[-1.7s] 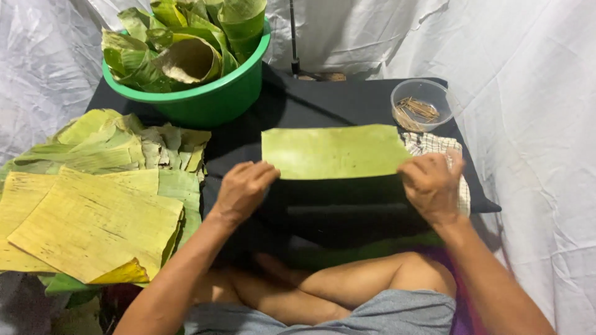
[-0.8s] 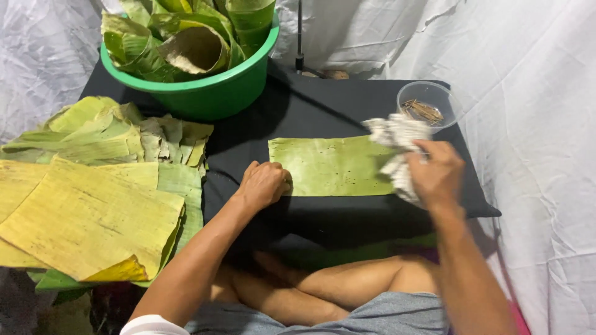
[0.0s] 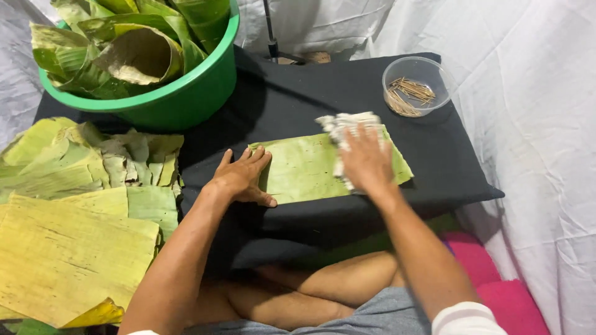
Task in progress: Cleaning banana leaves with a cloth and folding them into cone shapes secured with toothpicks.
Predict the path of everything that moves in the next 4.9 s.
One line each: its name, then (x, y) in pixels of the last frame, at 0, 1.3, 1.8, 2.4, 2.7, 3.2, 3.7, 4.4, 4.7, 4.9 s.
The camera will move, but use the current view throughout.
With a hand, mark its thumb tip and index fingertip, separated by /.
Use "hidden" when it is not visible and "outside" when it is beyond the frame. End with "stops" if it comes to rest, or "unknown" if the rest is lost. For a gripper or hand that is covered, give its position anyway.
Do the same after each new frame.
green banana leaf piece: (328, 167) (334, 169) (331, 169) (325, 168) (319, 174) (321, 177) (327, 178) stops
white checkered cloth: (354, 141) (436, 149) (442, 164) stops
left hand: (279, 206)/(269, 154) (280, 213)/(269, 157) (295, 209)/(313, 173) (311, 163)/(308, 149) (310, 160)/(311, 147) (316, 158)/(315, 128) (314, 154)/(319, 147) (308, 154)/(309, 156) (305, 152)/(304, 155) (302, 153)/(302, 153)
right hand: (344, 152)/(348, 133) (427, 154)/(431, 138) (376, 156)/(389, 135) (385, 172)/(376, 150) (378, 188)/(356, 184) (372, 195)/(352, 190) (403, 191)/(389, 171) (393, 199)/(382, 193) (366, 193)/(366, 191) (372, 185)/(360, 182)

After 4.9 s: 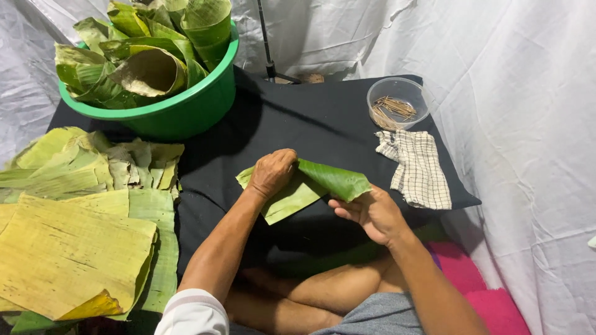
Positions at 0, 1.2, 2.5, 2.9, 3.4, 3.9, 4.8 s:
green banana leaf piece: (313, 182) (315, 188) (334, 140) (324, 170) (318, 191) (305, 183) (308, 184)
left hand: (293, 159)/(293, 159) (287, 177)/(294, 164) (341, 190)/(327, 158) (318, 167)/(297, 132) (308, 175)/(303, 130) (305, 174)/(293, 134) (302, 203)/(292, 152)
right hand: (354, 186)/(344, 183) (355, 194)/(353, 187) (323, 159)/(334, 145) (337, 180)/(321, 184) (320, 186)/(317, 174) (312, 190)/(314, 167) (321, 198)/(319, 173)

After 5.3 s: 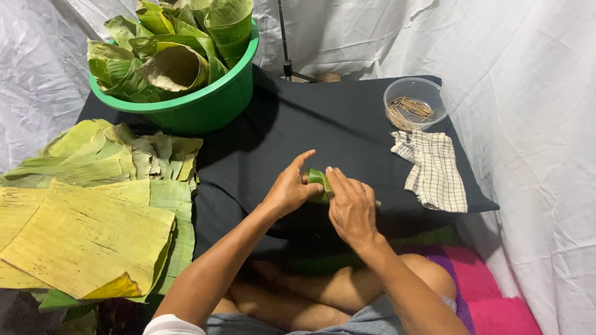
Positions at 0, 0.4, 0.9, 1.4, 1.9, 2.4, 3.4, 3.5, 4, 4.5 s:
green banana leaf piece: (322, 185) (318, 188) (323, 180) (326, 182) (326, 182) (332, 181) (370, 154) (369, 154) (365, 156) (352, 147)
left hand: (320, 192)/(313, 151) (320, 182)/(308, 152) (316, 184)/(309, 140) (322, 191)/(314, 146) (325, 197)/(320, 154) (329, 190)/(323, 150) (359, 159)/(358, 143) (358, 159)/(357, 142) (354, 160)/(353, 144) (344, 154)/(336, 129)
right hand: (339, 194)/(328, 169) (334, 192)/(326, 166) (340, 189)/(337, 171) (330, 198)/(332, 174) (332, 199)/(334, 174) (335, 198)/(337, 173) (401, 116)/(396, 115) (401, 116)/(397, 116) (408, 114)/(404, 114) (405, 99)/(402, 88)

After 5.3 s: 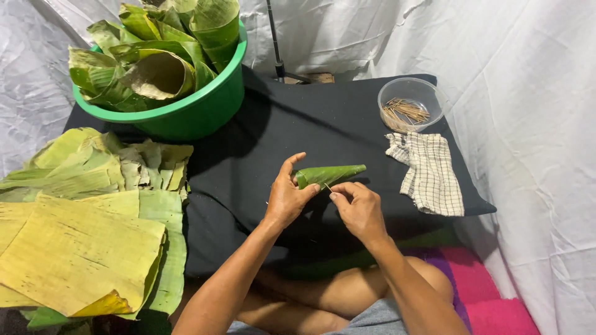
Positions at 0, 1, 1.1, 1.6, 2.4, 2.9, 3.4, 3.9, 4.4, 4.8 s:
green banana leaf piece: (326, 175) (320, 182) (324, 187) (320, 187) (318, 189) (316, 173) (320, 173) (326, 180) (326, 182) (309, 169)
left hand: (317, 190)/(303, 154) (308, 194)/(300, 160) (308, 198)/(303, 162) (311, 202)/(317, 167) (306, 197)/(299, 152) (304, 191)/(289, 147) (308, 195)/(296, 152) (314, 199)/(294, 160) (311, 200)/(299, 158) (297, 189)/(277, 153)
right hand: (333, 197)/(331, 192) (357, 182)/(348, 169) (364, 174)/(351, 159) (339, 193)/(333, 188) (344, 197)/(337, 183) (348, 179)/(351, 174) (316, 188)/(325, 182) (332, 178)/(338, 177) (327, 182)/(336, 183) (343, 189)/(341, 178)

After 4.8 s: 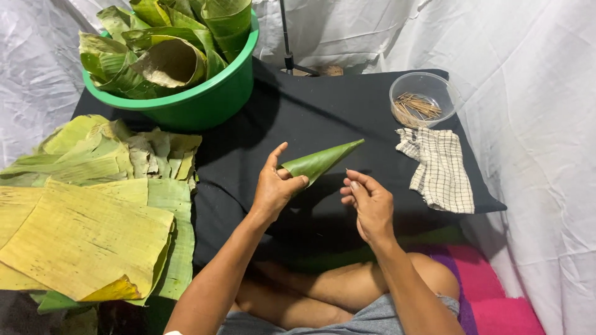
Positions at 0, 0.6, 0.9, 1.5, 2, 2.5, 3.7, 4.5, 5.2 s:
green banana leaf piece: (317, 163) (321, 169) (320, 169) (325, 170) (317, 174) (320, 177) (314, 187) (314, 161) (306, 194)
left hand: (305, 182)/(285, 145) (310, 188)/(290, 149) (309, 190)/(291, 150) (319, 194)/(298, 154) (306, 183)/(285, 161) (306, 185)/(289, 163) (296, 203)/(304, 146) (323, 211)/(303, 165) (296, 198)/(290, 174)
right hand: (351, 184)/(349, 172) (330, 190)/(328, 188) (329, 191)/(329, 190) (326, 191)/(326, 190) (326, 197)/(322, 187) (323, 202)/(324, 191) (319, 210)/(321, 184) (311, 204)/(321, 179) (325, 192)/(320, 180)

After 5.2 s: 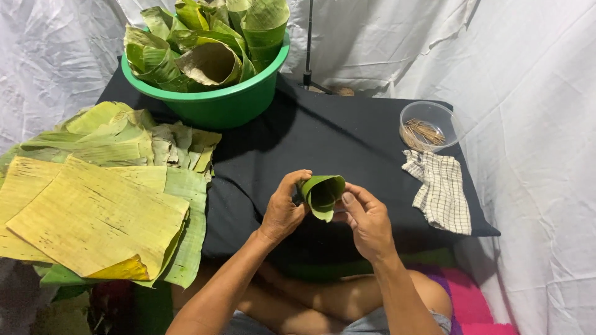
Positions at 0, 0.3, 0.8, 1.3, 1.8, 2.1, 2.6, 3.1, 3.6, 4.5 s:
green banana leaf piece: (322, 195) (325, 203) (330, 206) (332, 203) (333, 201) (326, 190) (324, 193) (325, 190) (323, 186) (249, 103)
left hand: (311, 199)/(310, 175) (311, 205)/(315, 183) (313, 205)/(322, 185) (315, 205)/(322, 184) (314, 206)/(324, 183) (310, 200)/(318, 171) (317, 213)/(330, 198) (309, 184)/(323, 184) (317, 196)/(311, 174) (240, 129)/(233, 86)
right hand: (342, 195)/(337, 184) (337, 208)/(339, 191) (343, 201)/(344, 181) (339, 196)/(344, 166) (343, 194)/(345, 166) (345, 184)/(339, 175) (339, 190)/(347, 149) (339, 178)/(354, 150) (341, 177)/(345, 167) (263, 110)/(260, 95)

